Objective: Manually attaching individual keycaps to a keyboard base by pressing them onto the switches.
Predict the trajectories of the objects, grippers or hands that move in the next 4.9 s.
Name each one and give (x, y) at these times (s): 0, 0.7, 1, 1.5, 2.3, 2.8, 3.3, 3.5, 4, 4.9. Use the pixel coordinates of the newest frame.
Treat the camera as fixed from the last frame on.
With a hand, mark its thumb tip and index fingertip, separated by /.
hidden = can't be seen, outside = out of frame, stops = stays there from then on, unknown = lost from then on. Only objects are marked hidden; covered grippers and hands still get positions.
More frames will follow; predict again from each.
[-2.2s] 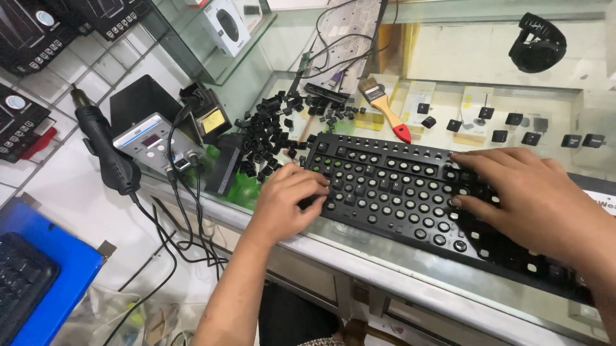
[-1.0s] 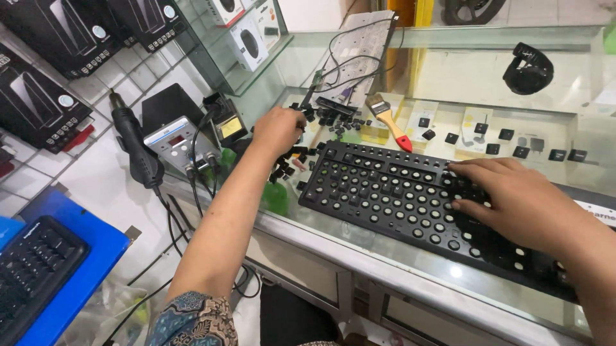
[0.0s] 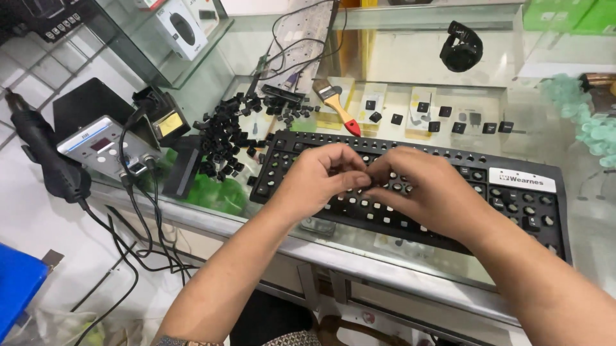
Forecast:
black keycap: (370, 180) (427, 135) (431, 127) (417, 120) stops
black keycap: hidden hidden hidden hidden hidden hidden (253, 143) (275, 149) (343, 172) (371, 139)
left hand: (370, 180)/(363, 172) (268, 158)/(272, 160) (273, 158)/(275, 159) (266, 154)/(270, 155) (233, 128)/(235, 125) (224, 140)/(228, 136) (256, 149)/(251, 144) (276, 158)/(273, 139) (338, 176)/(339, 149) (293, 114)/(295, 116)
right hand: (366, 198)/(371, 183) (433, 148)/(431, 138) (437, 138)/(435, 121) (421, 127)/(421, 113) (451, 122)/(452, 116) (441, 126)/(440, 124) (445, 121)/(449, 117) (417, 126)/(418, 112) (352, 180)/(338, 167) (374, 149)/(370, 136)

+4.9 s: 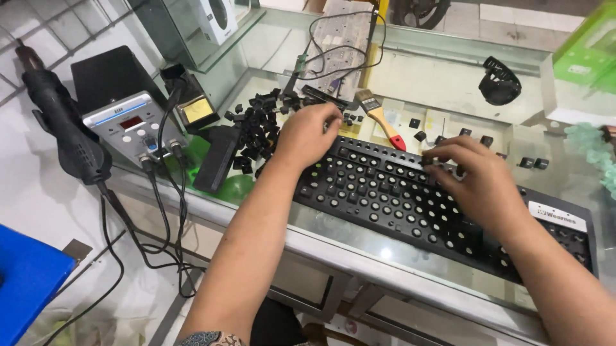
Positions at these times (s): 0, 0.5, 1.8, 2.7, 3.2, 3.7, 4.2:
black keycap: (426, 161) (368, 152) (363, 155) (363, 158) (361, 155) (364, 151) hidden
black keycap: hidden hidden hidden hidden hidden (299, 134) (336, 126)
left hand: (340, 122)/(340, 124) (339, 128)/(342, 127) (333, 130)/(341, 135) (295, 99)/(309, 98) (294, 150)/(297, 140) (299, 133)/(299, 118) (327, 133)/(332, 119)
right hand: (428, 170)/(426, 158) (366, 155)/(366, 148) (364, 156)/(364, 151) (362, 158)/(366, 160) (365, 157)/(366, 158) (374, 155)/(369, 151) (368, 150)/(366, 134)

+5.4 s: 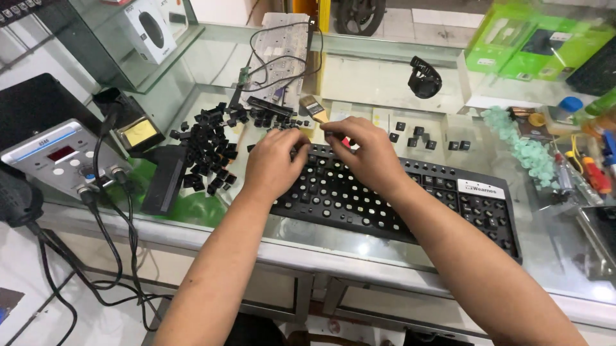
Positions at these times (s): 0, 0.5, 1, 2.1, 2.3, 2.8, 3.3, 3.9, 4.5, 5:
black keycap: (328, 134) (435, 127) (466, 145) (474, 148) stops
black keycap: hidden hidden hidden (230, 148) (234, 145) (341, 153) (404, 162) (476, 134) (499, 207) (490, 207)
left hand: (307, 146)/(305, 145) (309, 150)/(305, 151) (307, 153)/(306, 152) (235, 159)/(238, 145) (230, 154)/(234, 154) (339, 150)/(340, 143) (400, 168)/(397, 153) (381, 153)/(381, 146) (378, 167)/(374, 165) (379, 167)/(376, 167)
right hand: (331, 136)/(322, 123) (436, 135)/(436, 119) (468, 156)/(468, 145) (470, 139)/(470, 122) (465, 143)/(465, 125) (403, 179)/(398, 161) (420, 163)/(414, 156) (476, 141)/(478, 125) (504, 215)/(499, 204) (494, 216)/(489, 205)

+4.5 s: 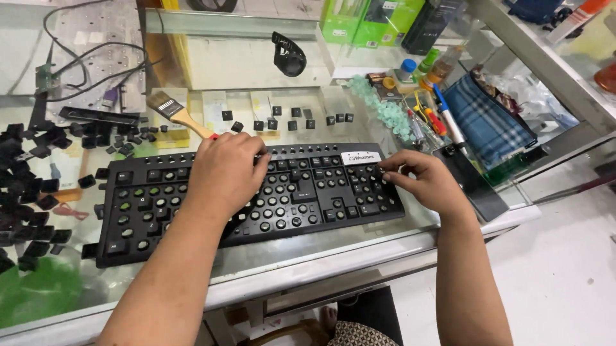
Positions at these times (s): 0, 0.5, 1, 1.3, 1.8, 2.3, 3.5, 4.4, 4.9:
black keycap: (381, 170) (374, 172) (373, 175) (372, 175) (372, 169) (378, 139) (355, 120) stops
black keycap: hidden hidden hidden hidden hidden hidden (38, 139) (123, 176) (158, 180)
left hand: (266, 158)/(263, 157) (267, 158)/(264, 158) (265, 157)/(263, 157) (265, 158)/(263, 157) (264, 157)/(263, 156) (264, 157)/(262, 157) (15, 151)/(28, 149) (125, 188)/(117, 161) (165, 187)/(155, 177)
right hand: (387, 175)/(380, 167) (379, 178)/(374, 169) (380, 176)/(374, 174) (378, 177)/(373, 175) (377, 176)/(372, 171) (379, 147)/(377, 137) unknown

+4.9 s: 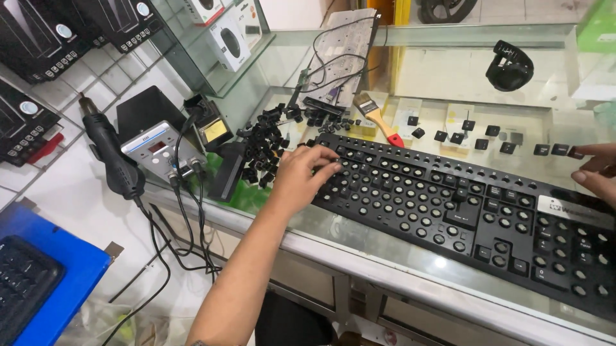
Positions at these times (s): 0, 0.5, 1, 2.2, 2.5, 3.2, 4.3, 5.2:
black keycap: (337, 161) (333, 158) (340, 162) (358, 177) (366, 176) (362, 174) (359, 173) hidden
left hand: (339, 168)/(336, 159) (337, 162)/(332, 157) (342, 169)/(337, 159) (355, 183)/(353, 173) (363, 184)/(367, 171) (361, 177)/(364, 172) (350, 177)/(359, 175) (286, 140)/(290, 138)
right hand: (569, 172)/(577, 147) (568, 176)/(576, 148) (567, 177)/(574, 149) (567, 180)/(569, 154) (565, 180)/(565, 156) (565, 178)/(564, 158) (560, 186)/(558, 165) (567, 178)/(565, 156)

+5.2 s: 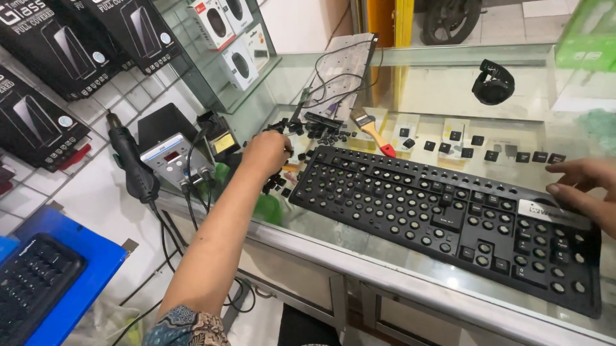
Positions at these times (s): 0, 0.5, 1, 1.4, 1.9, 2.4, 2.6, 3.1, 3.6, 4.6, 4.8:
black keycap: (289, 150) (314, 148) (391, 185) (447, 194) (551, 160) (472, 162) (473, 163) (486, 156) hidden hidden hidden
black keycap: hidden hidden hidden hidden hidden hidden (274, 147) (307, 141) (421, 172) (443, 162) (425, 159)
left hand: (286, 154)/(290, 152) (310, 142)/(319, 150) (388, 181)/(385, 196) (441, 195)/(439, 201) (312, 152)/(318, 152) (264, 144)/(268, 147) (272, 151)/(278, 149) (304, 142)/(311, 137) (415, 172)/(420, 155) (437, 165)/(446, 157) (420, 164)/(418, 158)
right hand: (551, 189)/(549, 168) (548, 183)/(546, 169) (465, 204)/(456, 180) (461, 197)/(455, 186) (560, 167)/(557, 165) (473, 164)/(479, 162) (479, 157)/(483, 153) (485, 152)/(487, 147) (430, 190)/(429, 173) (449, 166)/(449, 150) (449, 168)/(446, 152)

